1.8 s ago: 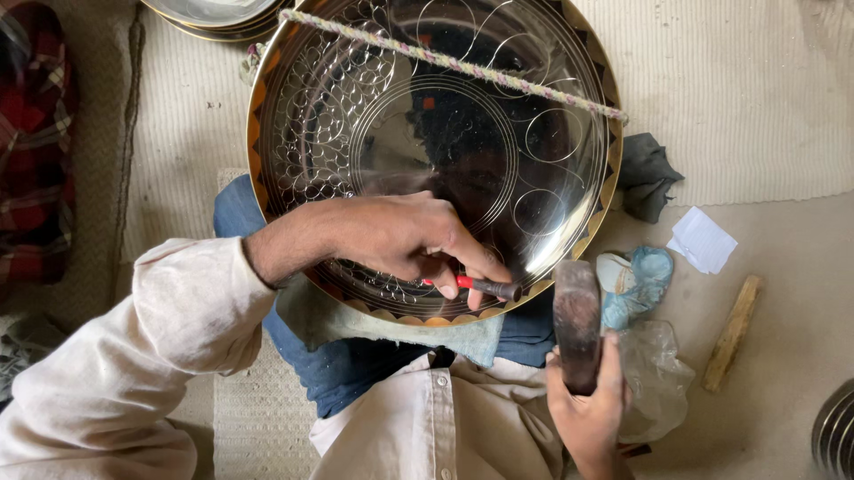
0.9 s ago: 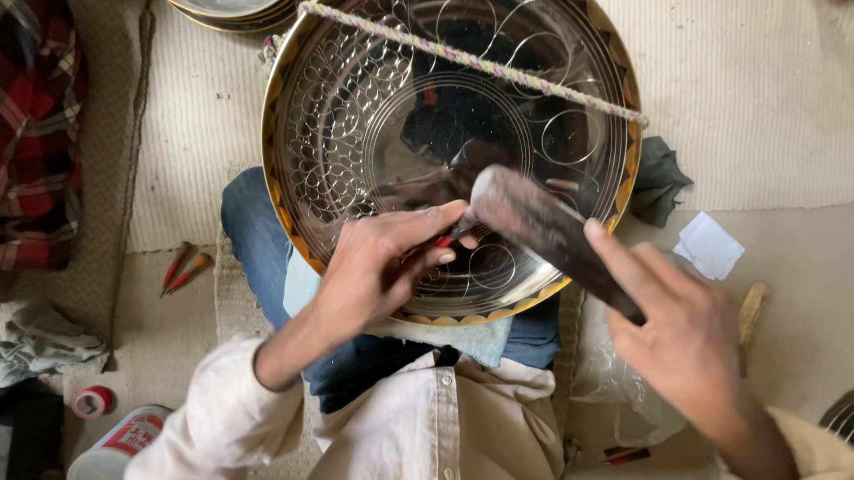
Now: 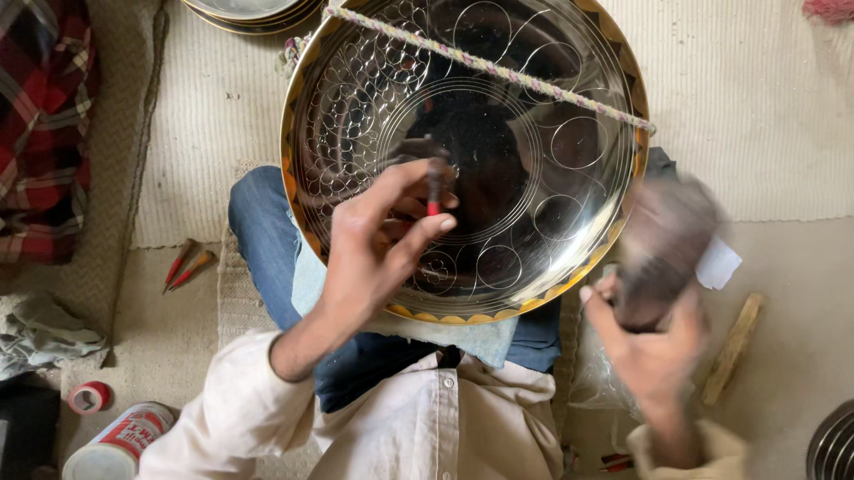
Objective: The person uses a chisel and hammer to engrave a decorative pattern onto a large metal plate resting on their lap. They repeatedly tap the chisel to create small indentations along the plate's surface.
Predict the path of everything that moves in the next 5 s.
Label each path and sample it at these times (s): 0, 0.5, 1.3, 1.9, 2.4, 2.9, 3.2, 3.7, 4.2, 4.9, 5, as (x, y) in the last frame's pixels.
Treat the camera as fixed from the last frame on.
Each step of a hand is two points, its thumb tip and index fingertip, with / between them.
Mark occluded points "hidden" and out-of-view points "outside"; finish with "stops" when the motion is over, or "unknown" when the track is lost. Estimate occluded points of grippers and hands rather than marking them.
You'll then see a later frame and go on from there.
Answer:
red-banded metal chisel: (434, 200) (492, 213) (454, 204) (483, 221) (510, 259) (503, 272) (500, 231) (481, 222) (417, 206) (486, 234) (489, 247)
dark wooden mallet stick: (662, 256) (662, 278) (563, 193) (595, 231) (641, 303) (576, 314) (637, 290) (586, 231) (550, 136) (613, 249) (580, 275)
left hand: (447, 221)/(437, 163) (488, 234)/(523, 182) (457, 218)/(460, 160) (472, 235)/(506, 185) (462, 261)/(552, 245) (465, 264)/(551, 260) (488, 246)/(539, 203) (463, 231)/(510, 191) (435, 219)/(411, 170) (461, 245)/(512, 206) (465, 253)/(525, 220)
right hand: (592, 288)/(638, 258) (582, 331)/(642, 302) (639, 257)/(625, 174) (638, 303)/(663, 223) (577, 344)/(633, 321) (563, 344)/(627, 324) (594, 327)/(682, 297) (611, 297)/(652, 225) (610, 224)/(583, 139) (614, 312)/(650, 242) (597, 331)/(640, 274)

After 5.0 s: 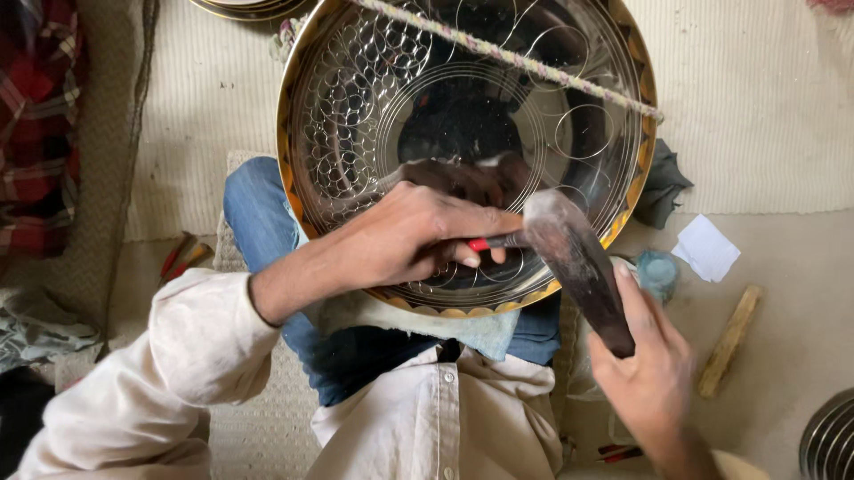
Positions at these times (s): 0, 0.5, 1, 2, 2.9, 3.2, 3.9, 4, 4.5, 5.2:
red-banded metal chisel: (488, 243) (490, 283) (483, 231) (410, 207) (484, 251) (482, 278) (485, 290) (483, 293) (429, 209) (420, 219)
dark wooden mallet stick: (579, 271) (616, 342) (727, 282) (532, 151) (617, 291) (563, 316) (636, 381) (556, 333) (613, 307) (534, 194)
left hand: (464, 249)/(526, 216) (458, 279)/(534, 285) (459, 242)/(517, 205) (426, 224)/(406, 176) (449, 258)/(518, 234) (447, 276)/(522, 273) (458, 292)/(527, 300) (461, 300)/(526, 310) (443, 233)/(448, 177) (434, 238)/(420, 181)
right hand: (596, 328)/(640, 270) (556, 344)/(612, 327) (610, 317)/(695, 281) (615, 220)/(571, 137) (576, 343)/(627, 285) (559, 349)/(607, 327) (551, 358)/(624, 358) (546, 356)/(606, 354) (565, 335)/(633, 303) (600, 244)/(585, 166)

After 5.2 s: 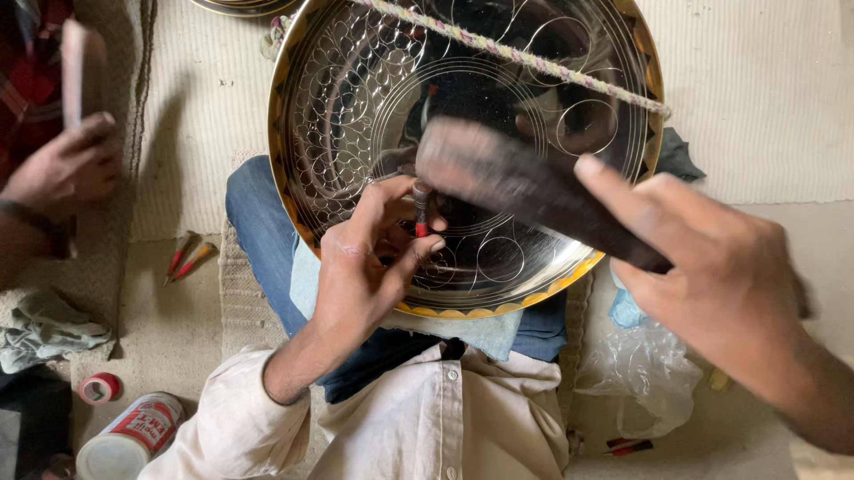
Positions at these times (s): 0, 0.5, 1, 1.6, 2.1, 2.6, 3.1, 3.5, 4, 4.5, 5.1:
red-banded metal chisel: (422, 219) (464, 230) (486, 274) (471, 280) (454, 287) (491, 257) (490, 278) (492, 270) (422, 218) (425, 224) (462, 235)
dark wooden mallet stick: (540, 191) (617, 193) (590, 309) (679, 381) (657, 324) (645, 324) (655, 359) (658, 323) (579, 235) (541, 167) (590, 213)
left hand: (437, 238)/(420, 180) (446, 249)/(486, 192) (425, 269)/(525, 261) (509, 418)/(556, 422) (497, 341)/(535, 346) (449, 259)/(527, 243) (454, 271)/(533, 273) (440, 263)/(531, 257) (434, 240)/(412, 192) (440, 244)/(419, 192) (445, 254)/(481, 197)
right hand: (611, 241)/(594, 160) (630, 286)/(645, 191) (573, 352)/(617, 313) (577, 339)/(616, 332) (553, 324)/(623, 294) (560, 363)/(601, 349) (579, 366)/(651, 357) (581, 354)/(618, 334) (604, 287)/(634, 228) (610, 240)/(575, 132) (632, 291)/(630, 190)

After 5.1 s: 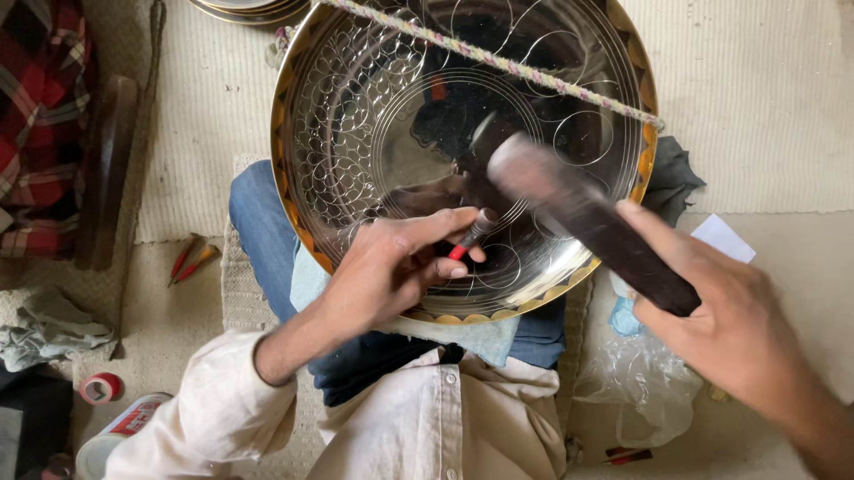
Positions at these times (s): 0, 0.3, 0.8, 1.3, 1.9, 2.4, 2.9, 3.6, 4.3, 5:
red-banded metal chisel: (464, 244) (488, 267) (499, 290) (501, 287) (476, 246) (436, 232) (493, 264) (503, 302) (511, 301) (483, 245)
dark wooden mallet stick: (592, 223) (594, 284) (621, 338) (595, 331) (683, 218) (684, 125) (596, 276) (587, 345) (687, 388) (599, 248)
left hand: (447, 262)/(483, 206) (441, 274)/(526, 246) (446, 278)/(537, 276) (445, 284)/(541, 276) (459, 267)/(495, 214) (452, 252)/(433, 203) (444, 277)/(524, 239) (463, 306)/(548, 310) (470, 290)/(555, 301) (469, 262)/(505, 212)
right hand: (634, 302)/(632, 202) (609, 354)/(634, 284) (576, 379)/(655, 345) (581, 369)/(635, 330) (638, 314)/(678, 236) (638, 253)/(675, 153) (628, 342)/(654, 266) (585, 380)/(668, 359) (597, 378)/(651, 366) (623, 315)/(654, 233)

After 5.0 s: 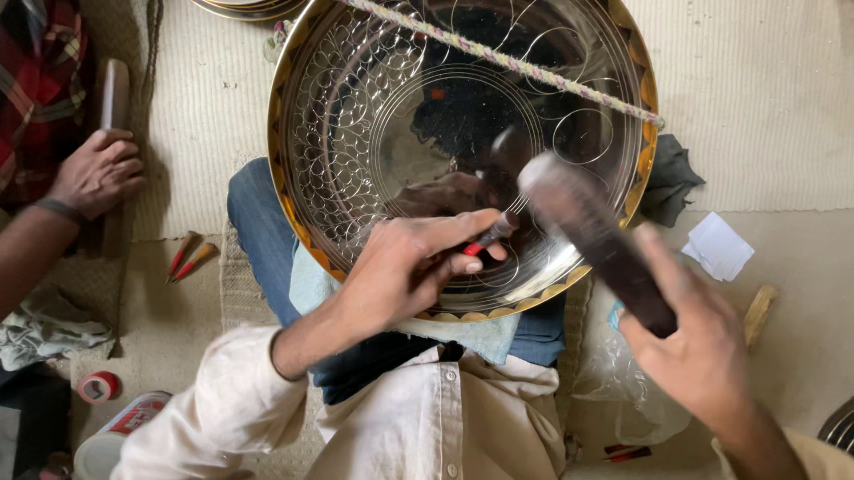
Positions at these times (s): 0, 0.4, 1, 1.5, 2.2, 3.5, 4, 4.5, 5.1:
red-banded metal chisel: (482, 241) (443, 232) (429, 231) (475, 234) (509, 279) (422, 233) (475, 216) (503, 247) (510, 288)
dark wooden mallet stick: (598, 244) (556, 203) (557, 154) (585, 227) (597, 314) (521, 180) (710, 234) (763, 390) (591, 324)
left hand: (467, 259)/(503, 208) (451, 251)/(444, 195) (453, 244)/(426, 204) (467, 250)/(489, 201) (494, 290)/(559, 273) (443, 238)/(418, 214) (484, 239)/(496, 183) (476, 251)/(547, 226) (484, 281)/(552, 289)
right hand: (622, 311)/(654, 229) (649, 256)/(604, 167) (649, 240)/(600, 150) (654, 292)/(636, 199) (613, 347)/(670, 329) (646, 216)/(544, 127) (622, 363)/(634, 296) (625, 346)/(684, 335) (574, 349)/(624, 335)

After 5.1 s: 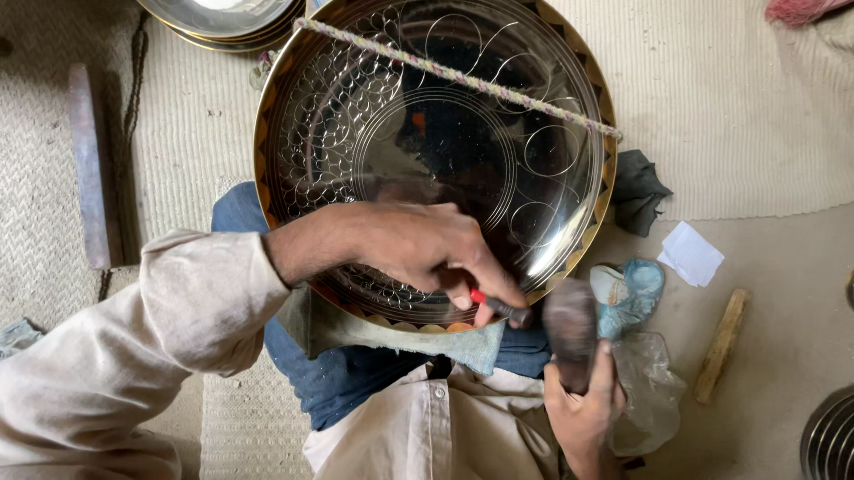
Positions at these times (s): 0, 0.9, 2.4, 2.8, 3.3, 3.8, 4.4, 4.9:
red-banded metal chisel: (488, 301) (481, 263) (385, 271) (380, 269) (373, 275) (373, 276) (399, 265) (456, 270)
dark wooden mallet stick: (571, 335) (600, 306) (528, 191) (512, 137) (451, 197) (424, 98) (484, 204) (580, 238)
left hand: (464, 296)/(527, 300) (434, 269)/(506, 248) (405, 289)/(374, 231) (395, 288)/(360, 233) (397, 283)/(350, 251) (400, 282)/(350, 254) (418, 280)/(386, 245) (413, 297)/(470, 236)
right hand: (557, 361)/(603, 344) (581, 346)/(624, 309) (583, 252)/(570, 160) (565, 231)/(554, 118) (565, 219)/(458, 160) (531, 182)/(457, 64) (572, 231)/(492, 171) (617, 322)/(599, 226)

